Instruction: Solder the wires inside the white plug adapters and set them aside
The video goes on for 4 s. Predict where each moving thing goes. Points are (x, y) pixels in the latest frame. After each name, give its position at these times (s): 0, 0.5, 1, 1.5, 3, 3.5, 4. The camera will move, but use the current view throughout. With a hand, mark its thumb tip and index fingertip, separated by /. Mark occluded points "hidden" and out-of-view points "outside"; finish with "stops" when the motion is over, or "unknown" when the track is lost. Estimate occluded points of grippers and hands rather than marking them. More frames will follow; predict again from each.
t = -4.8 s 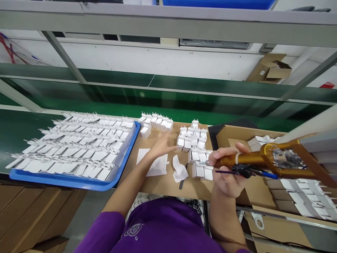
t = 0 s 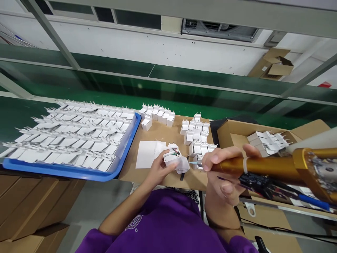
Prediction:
gold soldering tool: (284, 166) (282, 165) (283, 163) (278, 158) (274, 156) stops
white plug adapter: (172, 157) (169, 159) (169, 162) (165, 172) (166, 175) (168, 174) (169, 174)
left hand: (178, 162)/(175, 154) (173, 160)/(173, 151) (172, 163)/(173, 154) (167, 178)/(168, 168) (168, 177)/(171, 171) stops

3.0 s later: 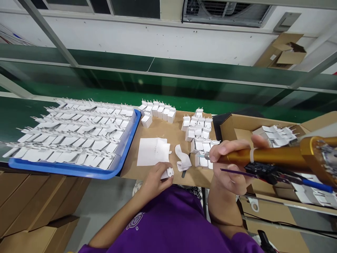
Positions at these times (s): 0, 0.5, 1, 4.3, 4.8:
blue tray full of white adapters: (75, 140) (75, 140) (75, 140) (75, 140) (91, 145)

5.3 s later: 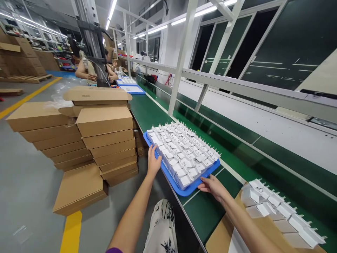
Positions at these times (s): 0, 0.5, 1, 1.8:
blue tray full of white adapters: (181, 155) (165, 130) (152, 113) (145, 102)
left hand: (158, 156)/(158, 145) (144, 123)/(141, 121) (141, 129)/(139, 128) (141, 126)/(137, 128)
right hand: (197, 174)/(199, 175) (171, 139)/(171, 140) (155, 115)/(155, 117) (145, 102)/(145, 104)

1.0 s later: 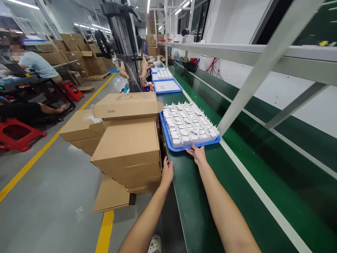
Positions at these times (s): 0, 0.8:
blue tray full of white adapters: (189, 126) (180, 105)
right hand: (193, 141)/(192, 142) (179, 110)/(179, 113)

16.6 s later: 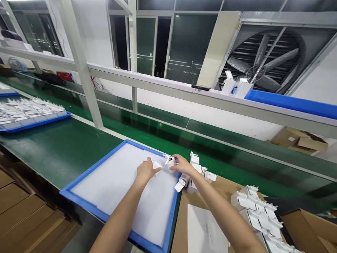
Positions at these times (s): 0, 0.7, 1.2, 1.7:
white plug adapter: (157, 167) (161, 164) (162, 159) (161, 161)
left hand: (159, 168)/(149, 163) (163, 169)/(158, 159) (161, 167)/(161, 153) (163, 170)/(163, 154)
right hand: (169, 161)/(170, 158) (167, 159)/(167, 157) (166, 160)/(167, 158) (187, 183)/(179, 166)

